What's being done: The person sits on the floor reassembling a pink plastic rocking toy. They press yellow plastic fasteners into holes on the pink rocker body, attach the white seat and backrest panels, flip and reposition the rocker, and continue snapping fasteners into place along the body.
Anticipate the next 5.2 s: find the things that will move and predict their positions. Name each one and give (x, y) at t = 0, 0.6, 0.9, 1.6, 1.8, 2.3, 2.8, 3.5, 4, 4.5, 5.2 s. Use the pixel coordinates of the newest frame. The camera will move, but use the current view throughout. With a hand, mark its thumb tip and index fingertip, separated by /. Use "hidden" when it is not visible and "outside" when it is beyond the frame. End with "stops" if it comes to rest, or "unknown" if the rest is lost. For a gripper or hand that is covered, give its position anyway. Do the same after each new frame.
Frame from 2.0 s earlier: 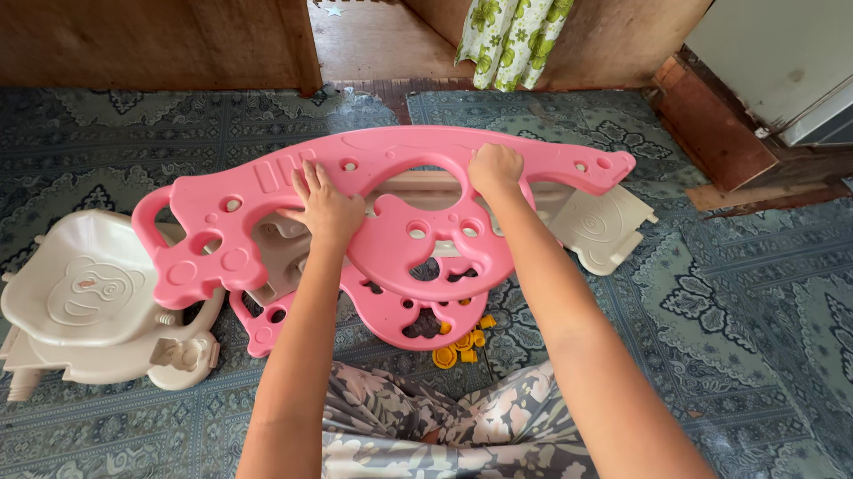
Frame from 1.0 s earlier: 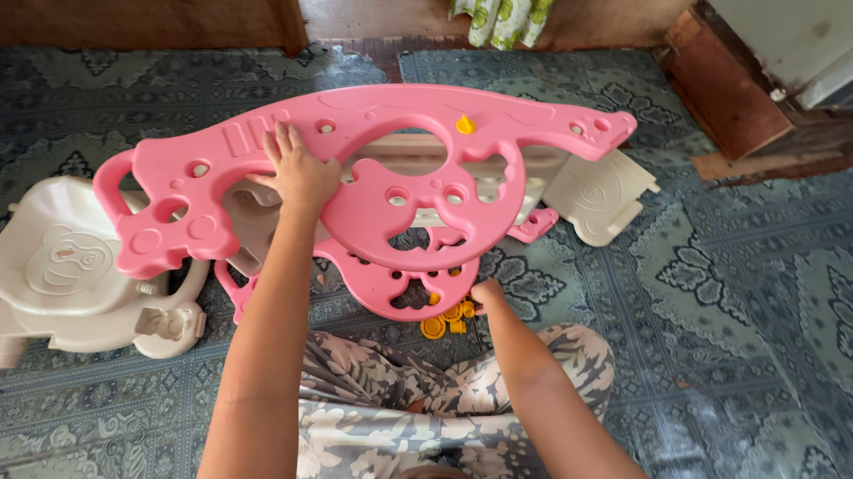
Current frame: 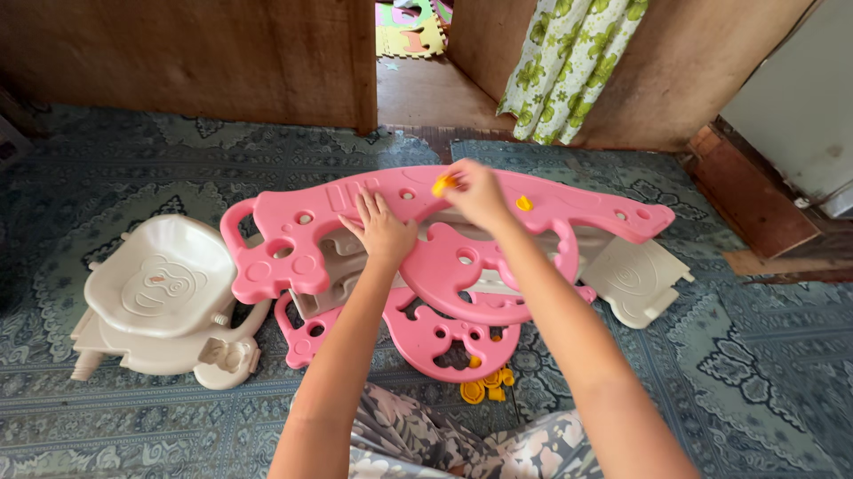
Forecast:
yellow plastic fastener: (441, 185) (408, 189) stops
right hand: (442, 186)/(443, 175) (412, 195)/(405, 189) (410, 188)/(409, 184) (403, 191)/(409, 186) (409, 188)/(409, 183) (403, 186)/(415, 178) (404, 182)/(418, 187) (402, 193)/(415, 186) (399, 183)/(412, 186) (405, 186)/(415, 177) (406, 200)/(411, 186)

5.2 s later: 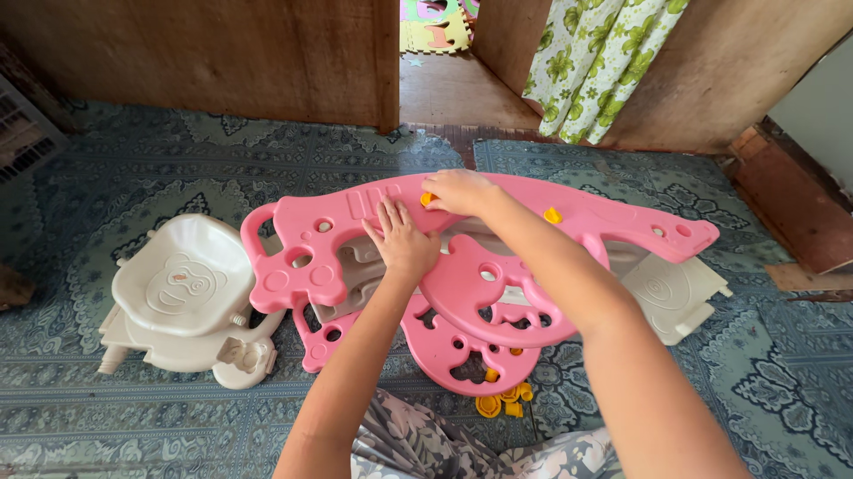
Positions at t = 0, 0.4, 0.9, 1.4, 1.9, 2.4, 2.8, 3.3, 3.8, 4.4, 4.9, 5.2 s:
right hand: (426, 211)/(433, 195) (418, 207)/(431, 192) (413, 197)/(430, 199) (426, 188)/(427, 182) (432, 204)/(431, 196) (422, 197)/(430, 201) (420, 200)/(429, 191) (428, 209)/(433, 199) (423, 198)/(435, 205) (435, 209)/(426, 201) (433, 212)/(433, 200) (425, 210)/(435, 206)

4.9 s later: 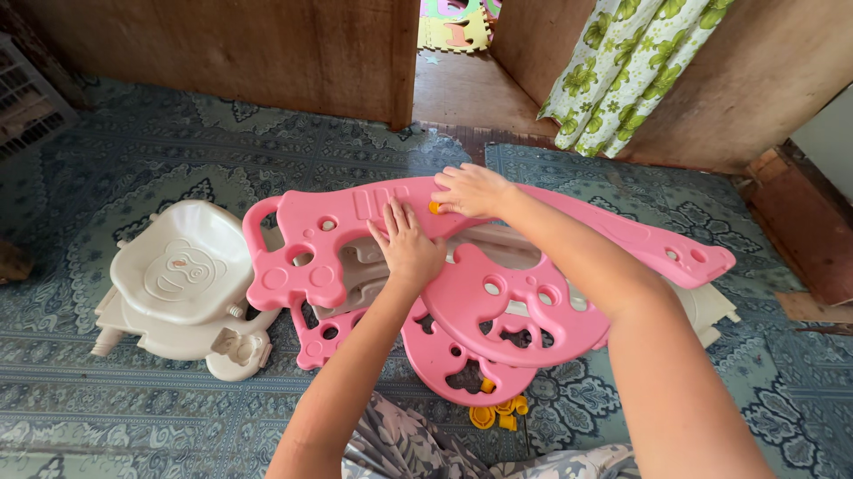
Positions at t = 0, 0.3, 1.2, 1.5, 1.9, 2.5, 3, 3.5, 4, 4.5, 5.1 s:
left hand: (437, 240)/(400, 203) (439, 241)/(400, 203) (439, 239)/(402, 200) (436, 233)/(401, 201) (402, 303)/(404, 286) (313, 268)/(306, 260) (323, 274)/(319, 260) (320, 264)/(315, 261) (341, 222)/(318, 235) (345, 241)/(319, 244) (347, 256)/(328, 236)
right hand: (440, 214)/(441, 202) (432, 212)/(442, 208) (430, 203)/(444, 205) (448, 241)/(466, 212) (470, 371)/(468, 276) (507, 317)/(502, 284) (625, 311)/(643, 312) (607, 274)/(626, 269) (611, 269)/(631, 270) (603, 275)/(621, 276) (588, 287)/(607, 278)

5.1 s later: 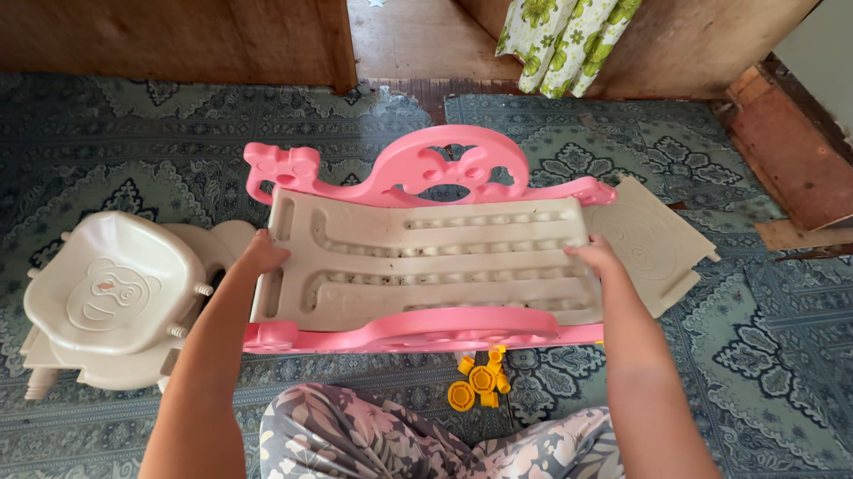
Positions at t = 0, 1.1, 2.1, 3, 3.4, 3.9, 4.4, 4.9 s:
pink rocker body with white base: (429, 259) (441, 278) stops
white plastic seat with bear face: (115, 282) (97, 286) (88, 269) (238, 201) (240, 213) (236, 219) (186, 254) (181, 306)
white bear-shaped backrest panel: (128, 366) (128, 366) (128, 366) (118, 317) (132, 319) (77, 309) outside outside
left hand: (294, 251)/(271, 231) (130, 282)/(97, 279) (98, 323)/(102, 330) (209, 325)/(198, 310) (203, 352)/(204, 342) (116, 331)/(73, 334) outside outside
right hand: (560, 249)/(580, 236) (467, 254)/(476, 222) (323, 293)/(325, 260) (292, 235)/(307, 224) (299, 239)/(313, 225) (303, 215)/(315, 202) (231, 235)/(254, 223) (222, 286)/(232, 285)

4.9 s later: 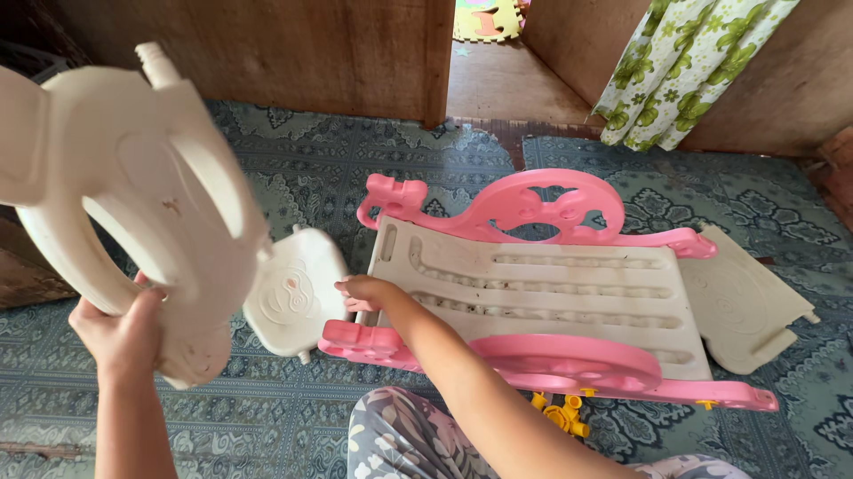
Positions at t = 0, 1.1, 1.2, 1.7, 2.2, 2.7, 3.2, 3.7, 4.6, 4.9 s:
white bear-shaped backrest panel: (140, 213) (412, 223) (412, 226) (481, 178) (471, 204) (446, 217) (474, 228) (513, 242) (455, 231) (440, 225)
left hand: (153, 286)/(145, 285) (384, 206)/(387, 193) (399, 190)/(404, 179) (342, 165)/(288, 138) (376, 203)/(369, 182) (419, 235)/(376, 219) (426, 292)/(419, 241) (356, 350)/(356, 311) (362, 352)/(370, 327) (385, 378)/(376, 331)
right hand: (334, 280)/(337, 281) (493, 276)/(535, 226) (496, 260)/(542, 219) (563, 202)/(596, 171) (576, 180)/(586, 156) (503, 131)/(477, 131) (509, 111)/(481, 122) (583, 120)/(556, 136) (509, 137)/(490, 150) (492, 134)/(471, 145)

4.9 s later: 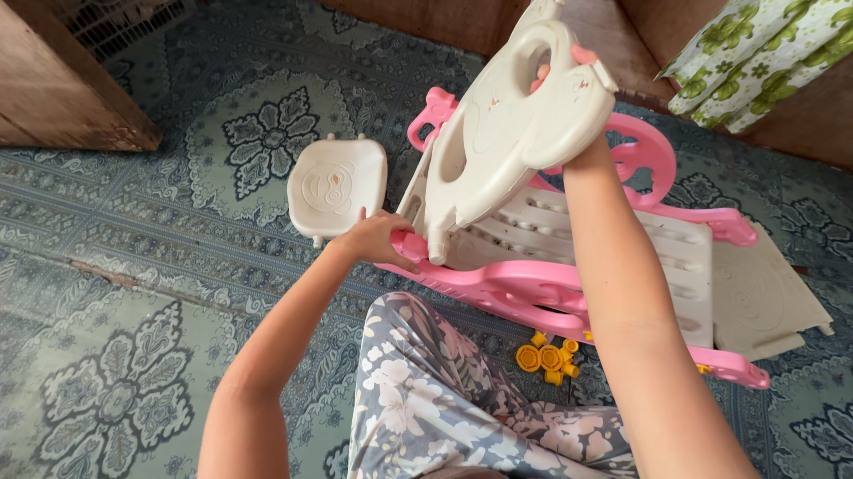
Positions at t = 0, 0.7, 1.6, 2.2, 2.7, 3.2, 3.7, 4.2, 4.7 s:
pink rocker body with white base: (557, 246) (553, 244) (562, 244) (569, 242) (576, 239) (574, 233) (568, 233) (567, 216) (567, 216)
white bear-shaped backrest panel: (507, 130) (485, 131) (455, 138) (443, 140) (444, 144) (447, 141) (454, 140) (469, 133) (470, 124)
left hand: (412, 273)/(410, 235) (419, 259)/(403, 248) (396, 245)/(366, 257) (392, 242)/(367, 248) (393, 246)/(375, 256) (395, 268)/(387, 243) (403, 253)/(402, 232) (392, 227)/(403, 218) (424, 119)/(430, 89)
right hand: (580, 49)/(554, 58) (535, 50)/(516, 57) (493, 64)/(486, 64) (477, 73)/(470, 64) (469, 82)/(466, 67) (474, 81)/(471, 67) (471, 80)/(467, 65) (490, 90)/(481, 70) (471, 103)/(477, 66)

